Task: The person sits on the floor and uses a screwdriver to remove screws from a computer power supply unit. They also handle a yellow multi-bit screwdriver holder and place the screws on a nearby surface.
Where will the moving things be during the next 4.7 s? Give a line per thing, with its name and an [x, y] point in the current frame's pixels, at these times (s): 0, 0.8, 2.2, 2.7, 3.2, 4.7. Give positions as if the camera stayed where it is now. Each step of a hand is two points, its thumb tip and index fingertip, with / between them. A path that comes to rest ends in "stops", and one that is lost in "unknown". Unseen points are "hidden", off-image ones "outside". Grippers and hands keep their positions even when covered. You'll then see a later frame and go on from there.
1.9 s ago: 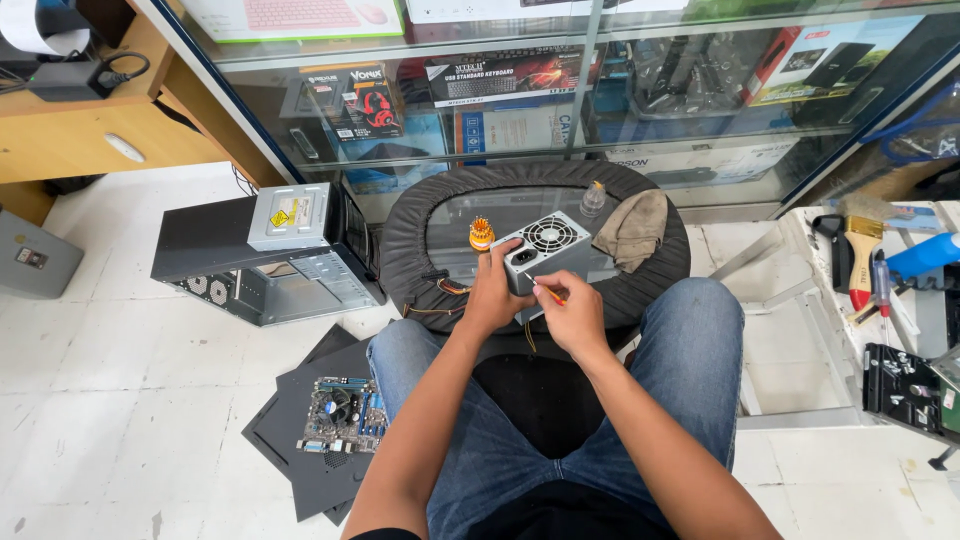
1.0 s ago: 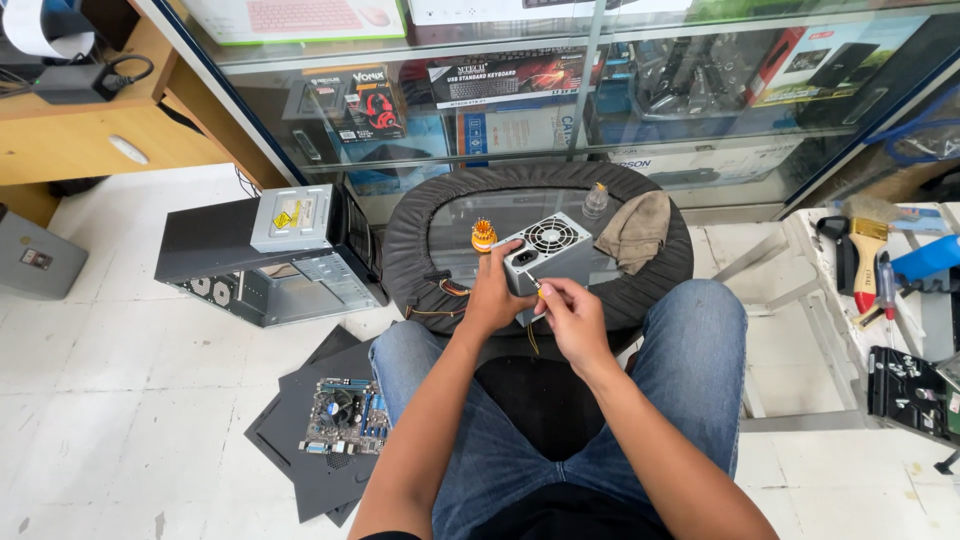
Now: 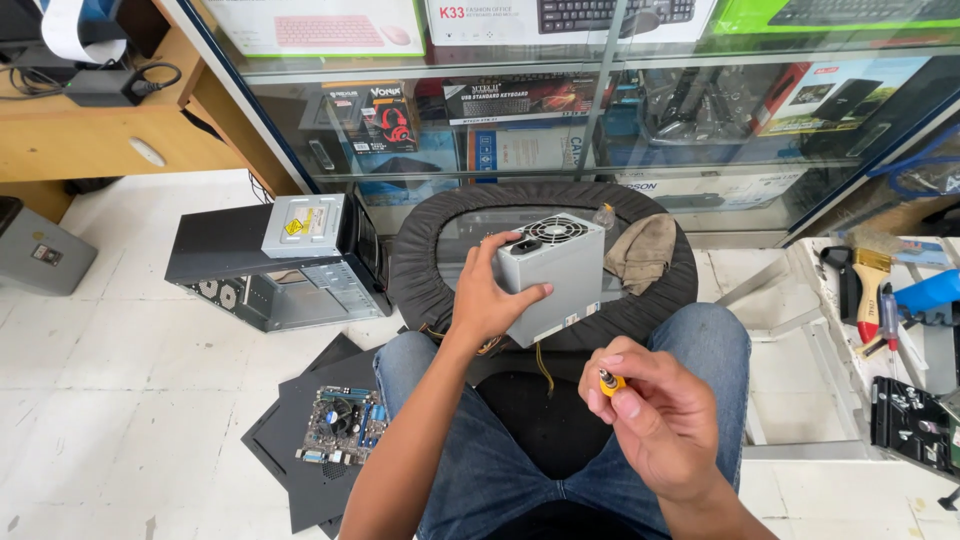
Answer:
grey computer power supply unit: [550, 278] [578, 274] [611, 317] [593, 310] [592, 308] [574, 314]
red and yellow screwdriver: [610, 384] [610, 340] [640, 366] [640, 368] [633, 354] [716, 316]
left hand: [546, 289]/[519, 237] [565, 303]/[530, 222] [594, 346]/[556, 249] [595, 346]/[552, 252] [596, 343]/[553, 252] [499, 288]/[495, 226]
right hand: [623, 396]/[606, 364] [612, 351]/[605, 319] [612, 351]/[627, 328] [619, 352]/[627, 330] [623, 349]/[624, 329] [714, 321]/[729, 296]

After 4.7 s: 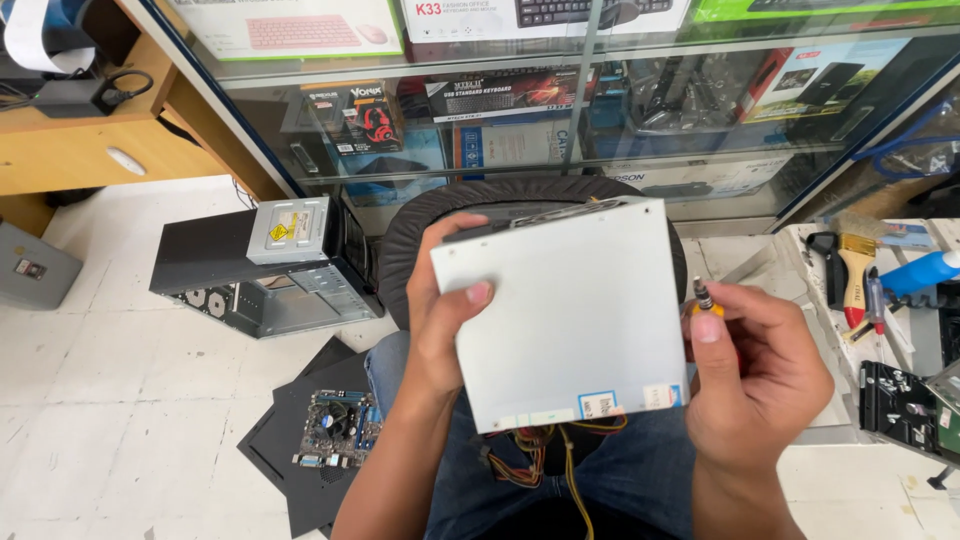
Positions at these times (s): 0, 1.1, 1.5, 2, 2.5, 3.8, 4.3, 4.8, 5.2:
grey computer power supply unit: [562, 315] [600, 306] [566, 307] [555, 310] [550, 308] [487, 348] [519, 369] [572, 406] [558, 392]
red and yellow screwdriver: [706, 310] [725, 302] hidden hidden hidden [553, 302] stops
clear-handled screwdriver with red collar: [874, 301] [874, 301] [874, 301] [874, 301] [874, 301] [874, 301] [874, 287] [857, 301] [573, 350]
left hand: [484, 291]/[480, 227] [531, 284]/[515, 222] [509, 294]/[485, 225] [496, 292]/[477, 224] [494, 302]/[476, 237] [453, 336]/[436, 297] [481, 352]/[471, 307] [541, 380]/[532, 335] [543, 371]/[527, 318]
right hand: [704, 317]/[718, 290] [746, 290]/[742, 273] [640, 263]/[642, 255] [587, 289]/[588, 283] [503, 290]/[506, 287] [877, 315]/[893, 305] [862, 312]/[878, 295] [897, 306]/[899, 291] [608, 351]/[691, 308]

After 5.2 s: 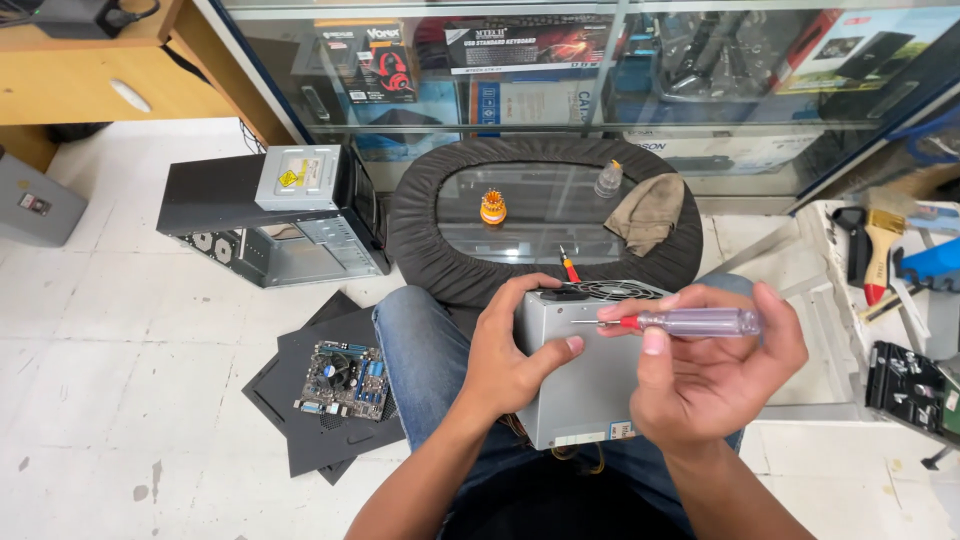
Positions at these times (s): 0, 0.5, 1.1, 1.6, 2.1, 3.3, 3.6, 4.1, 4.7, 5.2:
grey computer power supply unit: [588, 364] [564, 346] [560, 335] [582, 328] [589, 332] [594, 331] [589, 325] [576, 320] [562, 306] [570, 311]
clear-handled screwdriver with red collar: [675, 321] [578, 287] [556, 298] [582, 319] [582, 312] [652, 314] [647, 302] [634, 296] [627, 288] [635, 290]
left hand: [575, 343]/[559, 288] [560, 319]/[541, 268] [557, 313]/[537, 262] [572, 311]/[544, 258] [593, 319]/[563, 265] [591, 315]/[561, 264] [584, 306]/[553, 260] [574, 299]/[544, 257] [566, 292]/[531, 248] [573, 296]/[540, 252]
right hand: [655, 327]/[755, 286] [616, 293]/[697, 270] [609, 296]/[679, 293] [690, 324]/[661, 308] [777, 352]/[703, 370] [656, 328]/[659, 294] [655, 309]/[659, 288] [638, 306]/[640, 281] [630, 297]/[633, 276] [636, 297]/[633, 281]

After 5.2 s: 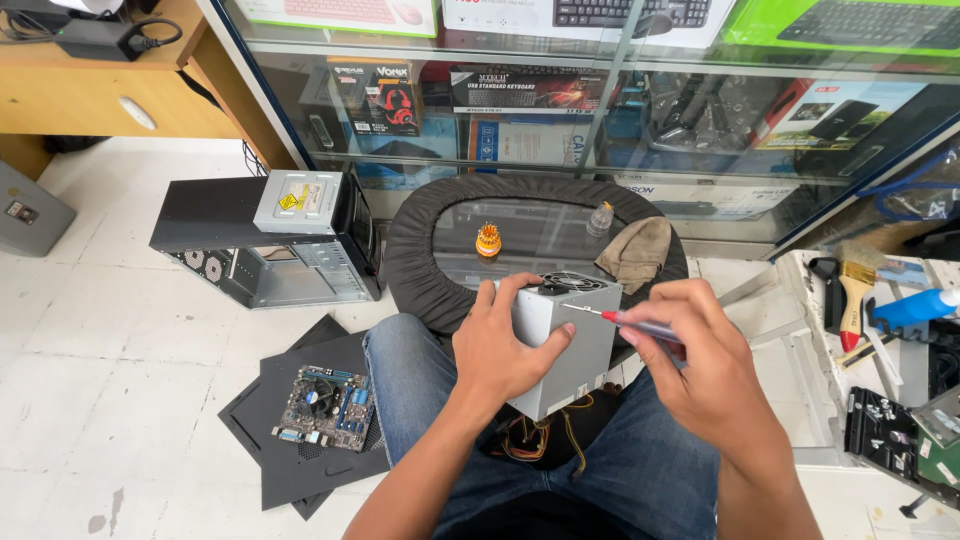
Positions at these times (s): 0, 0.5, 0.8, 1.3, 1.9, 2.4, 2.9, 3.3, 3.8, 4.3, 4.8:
grey computer power supply unit: [566, 343] [568, 344] [567, 343] [567, 342] [567, 340] [567, 315] [557, 309] stops
clear-handled screwdriver with red collar: [638, 324] [644, 322] [643, 322] [643, 325] [643, 323] [634, 271] [602, 283] [596, 275] [602, 275] [602, 269] [603, 266]
left hand: [569, 329]/[538, 285] [573, 327]/[543, 284] [571, 327]/[542, 284] [570, 326]/[540, 284] [570, 323]/[542, 281] [572, 297]/[547, 258] [560, 292]/[540, 264] stops
right hand: [631, 332]/[628, 316] [639, 335]/[642, 312] [644, 330]/[640, 311] [636, 335]/[636, 318] [627, 330]/[627, 319] [616, 273]/[626, 254] [601, 284]/[606, 282] [589, 281]/[590, 267] [592, 279]/[591, 268] [591, 272]/[593, 250] [589, 275]/[608, 253]

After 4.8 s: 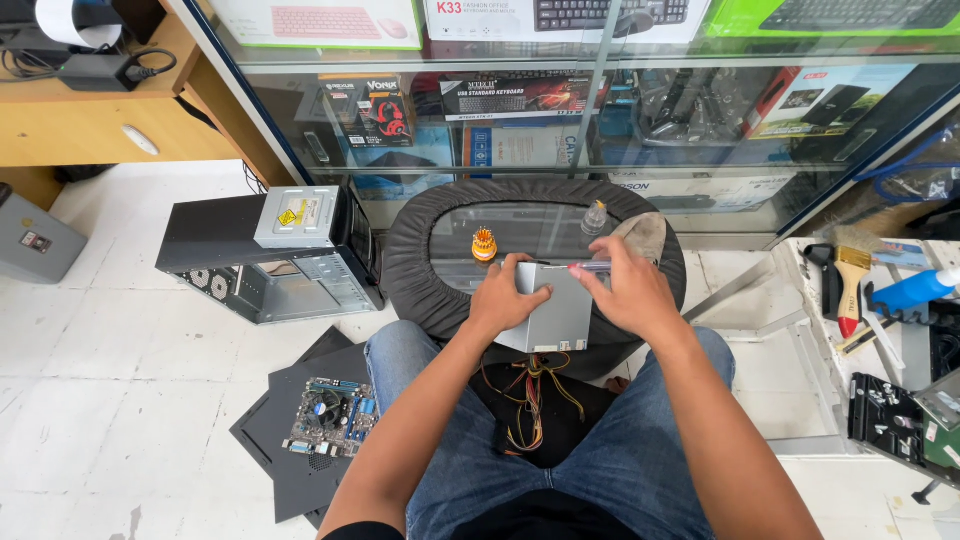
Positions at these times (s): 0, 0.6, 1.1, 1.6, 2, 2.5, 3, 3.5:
right hand: [576, 274]/[594, 252] [585, 274]/[581, 262] [582, 281]/[579, 269] [569, 281]/[585, 248] [573, 283]/[584, 251] [582, 275]/[591, 272] [597, 275]/[602, 277] [593, 280]/[594, 280]

